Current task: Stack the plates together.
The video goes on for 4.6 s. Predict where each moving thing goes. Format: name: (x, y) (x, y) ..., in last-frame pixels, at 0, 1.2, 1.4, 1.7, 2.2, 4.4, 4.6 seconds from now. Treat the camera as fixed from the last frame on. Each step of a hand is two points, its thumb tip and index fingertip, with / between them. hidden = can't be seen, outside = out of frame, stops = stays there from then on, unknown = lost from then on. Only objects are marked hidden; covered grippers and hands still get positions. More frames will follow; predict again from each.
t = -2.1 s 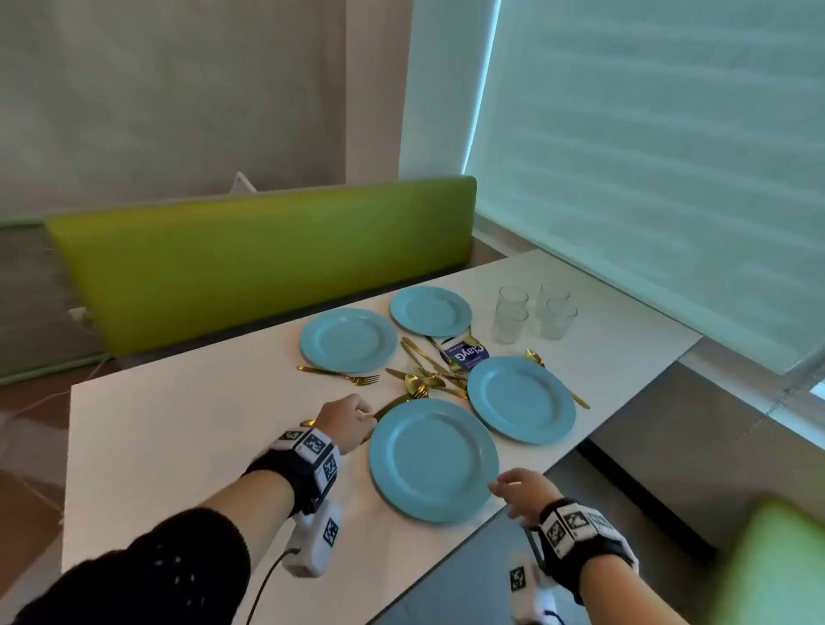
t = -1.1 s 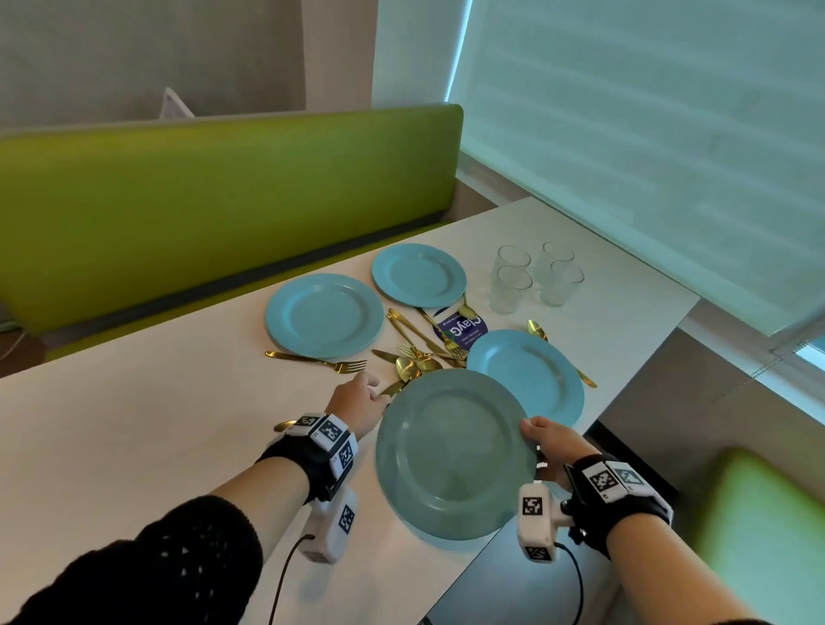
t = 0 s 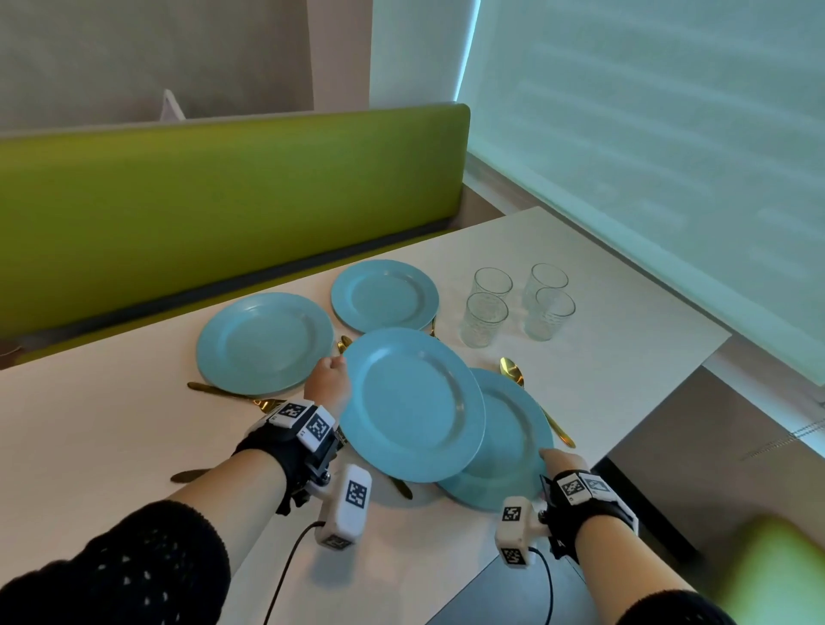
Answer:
light blue plate: (410, 403) (325, 418) (298, 395) (289, 347) (325, 318) (278, 314) (283, 310)
light blue plate: (500, 439) (352, 412) (325, 395) (309, 355) (337, 330) hidden hidden
light blue plate: (264, 343) (264, 343) (264, 343) (264, 343) (255, 348) (281, 320) (285, 316)
left hand: (339, 354)/(342, 364) (236, 367)/(249, 358) (220, 356)/(232, 347) (200, 339)/(209, 360) (221, 349)/(209, 368) (193, 307)/(210, 324) (192, 307)/(216, 318)
right hand: (539, 457)/(541, 470) (429, 410)/(411, 422) (378, 374)/(363, 384) (361, 318)/(350, 327) (386, 300)/(376, 302) (403, 320)/(405, 322) (404, 313)/(396, 310)

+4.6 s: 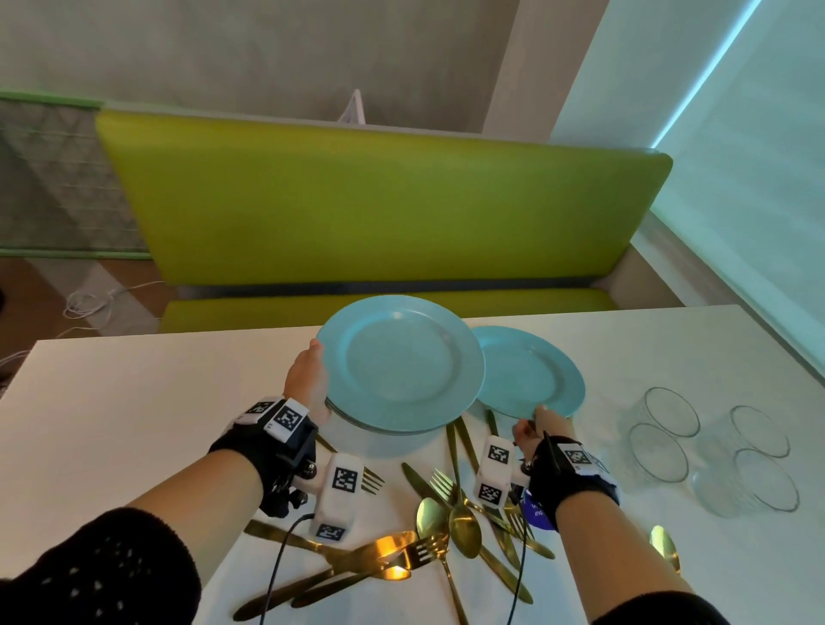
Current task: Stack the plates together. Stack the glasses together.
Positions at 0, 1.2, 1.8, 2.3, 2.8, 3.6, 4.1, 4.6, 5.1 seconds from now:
light blue plate: (401, 362) (213, 469) (134, 526) (151, 470) (153, 426) (149, 413) (134, 404) stops
light blue plate: (522, 372) (185, 511) hidden hidden hidden hidden hidden hidden hidden
left hand: (315, 339)/(333, 351) (20, 485)/(58, 481) outside (0, 482)/outside (23, 425)/(22, 435) (15, 407)/(6, 416) (51, 395)/(51, 382) (313, 398)/(312, 406) (462, 393)/(462, 382)
right hand: (536, 412)/(529, 408) (273, 503)/(246, 514) (172, 544)/(142, 554) (185, 488)/(204, 473) (167, 444)/(186, 423) (160, 415)/(194, 421) (248, 420)/(273, 422) (528, 500)/(530, 499) (614, 475)/(671, 482)

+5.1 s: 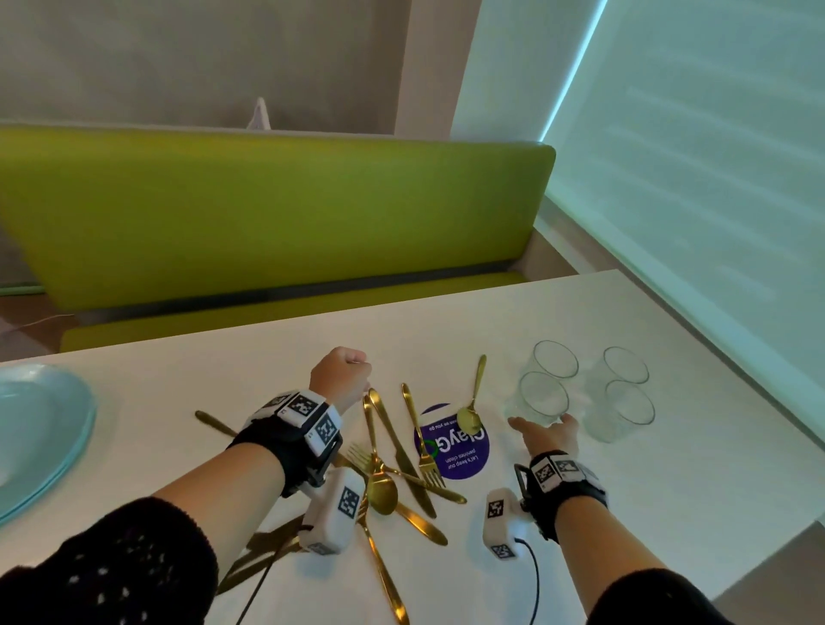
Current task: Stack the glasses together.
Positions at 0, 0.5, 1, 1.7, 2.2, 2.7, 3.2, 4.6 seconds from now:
clear drinking glass: (539, 402) (538, 399) (461, 364) (408, 346) (377, 347) (318, 374) outside outside
clear drinking glass: (549, 366) (549, 366) (549, 366) (549, 366) (550, 364) (456, 361) (69, 533) outside
left hand: (363, 364)/(366, 356) (382, 357)/(382, 350) (478, 420)/(455, 368) (432, 377)/(398, 345) (407, 373)/(371, 347) (345, 408)/(310, 373) outside outside
right hand: (512, 420)/(561, 419) (507, 405)/(552, 400) (442, 392)/(461, 366) (521, 388)/(578, 390) (524, 373)/(569, 370) (436, 384)/(472, 357) (81, 554)/(162, 479) outside

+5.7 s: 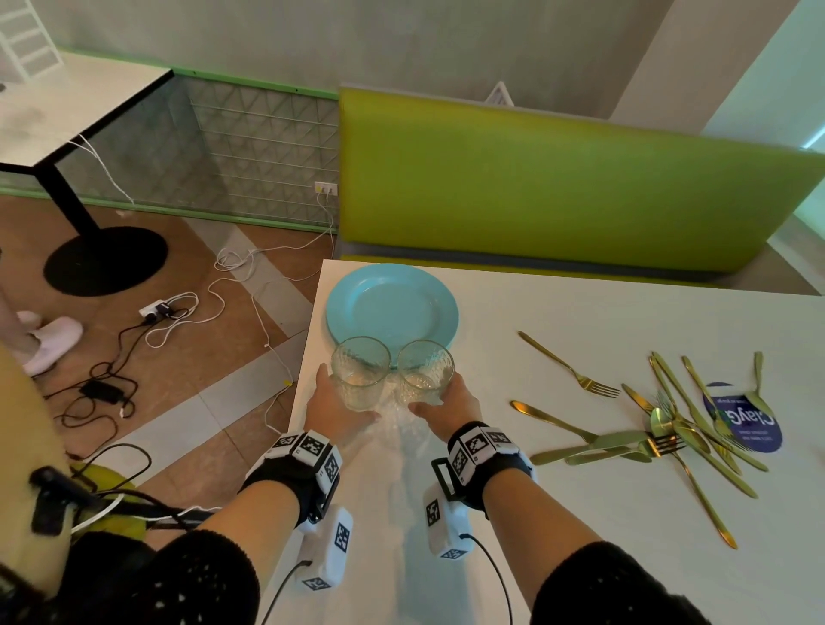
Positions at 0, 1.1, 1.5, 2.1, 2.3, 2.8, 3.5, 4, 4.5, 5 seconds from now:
clear drinking glass: outside outside outside outside outside outside outside (785, 332) (766, 326) (742, 344)
left hand: (398, 410)/(334, 364) (633, 346)/(589, 279) (794, 353)/(766, 321) (812, 356)/(796, 342) (811, 363)/(794, 347) outside/(820, 358) outside/(802, 339) (811, 361)/(765, 326) (795, 357)/(749, 324) (783, 392)/(720, 337)
right hand: (412, 401)/(442, 374) (698, 405)/(716, 393) outside outside outside outside outside outside outside outside

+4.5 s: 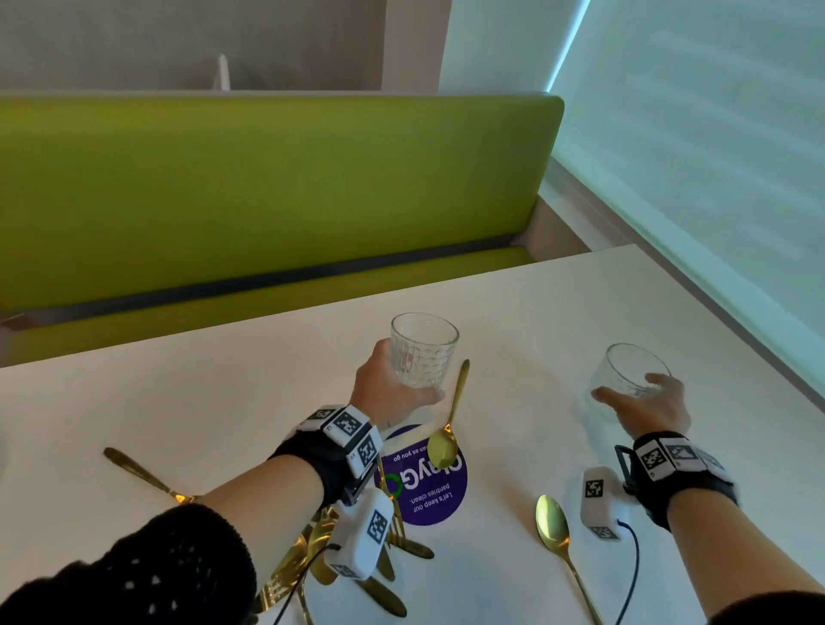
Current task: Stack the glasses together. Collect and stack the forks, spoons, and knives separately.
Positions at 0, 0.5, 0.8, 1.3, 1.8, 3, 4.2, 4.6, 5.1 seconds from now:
clear drinking glass: (420, 350) (254, 465) outside outside outside outside hidden outside outside
clear drinking glass: (627, 378) (435, 490) outside outside outside outside outside stops
left hand: (443, 391)/(405, 350) (289, 544)/(250, 443) outside outside outside outside outside (66, 574)/(73, 504) (151, 498)/(174, 482)
right hand: (595, 389)/(645, 378) (400, 528)/(465, 459) outside outside outside outside outside outside/(292, 591) (355, 541)/(362, 513)

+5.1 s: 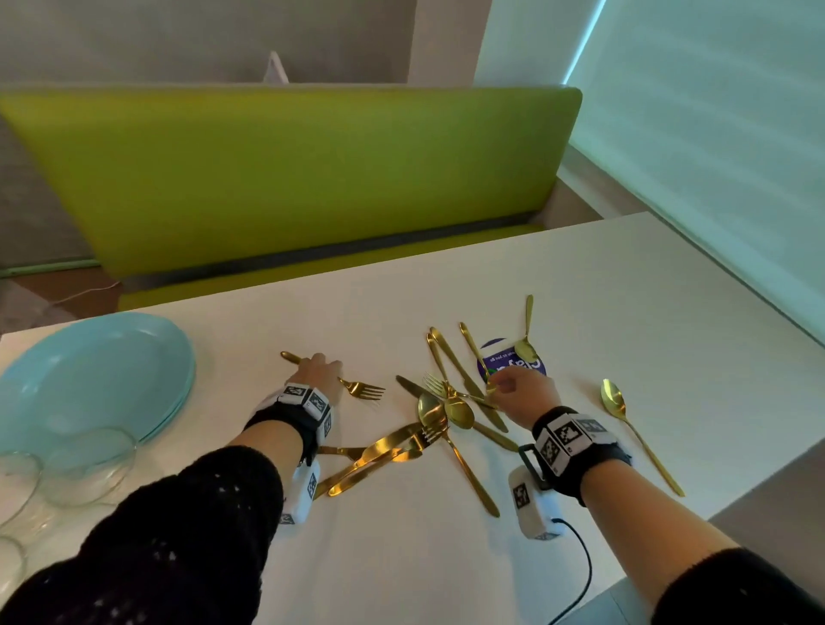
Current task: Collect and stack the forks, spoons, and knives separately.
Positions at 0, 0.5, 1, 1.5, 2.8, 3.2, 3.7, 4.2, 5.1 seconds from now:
gold fork: (335, 378) (330, 380) (335, 378) (336, 391) (396, 377) (404, 378) (377, 366) (379, 360) (361, 355)
gold fork: (391, 457) (391, 457) (380, 462) (392, 475) (407, 380) (405, 378) (376, 366) (379, 360) (360, 355)
gold fork: (470, 397) (470, 397) (470, 397) (470, 397) (470, 397) (470, 397) (470, 397) (465, 392) (492, 389)
left hand: (331, 380)/(335, 375) (307, 378)/(313, 377) (331, 381)/(335, 382) (331, 395)/(342, 403) (392, 381)/(407, 392) (401, 377)/(412, 390) (373, 365)/(387, 374) (375, 359)/(388, 369) (357, 357)/(370, 365)
right hand: (491, 394)/(489, 381) (422, 441)/(422, 438) (385, 443)/(396, 477) (381, 470)/(389, 486) (397, 391)/(404, 400) (399, 394)/(405, 397) (489, 400)/(485, 402) (478, 389)/(479, 389) (506, 375)/(508, 378)

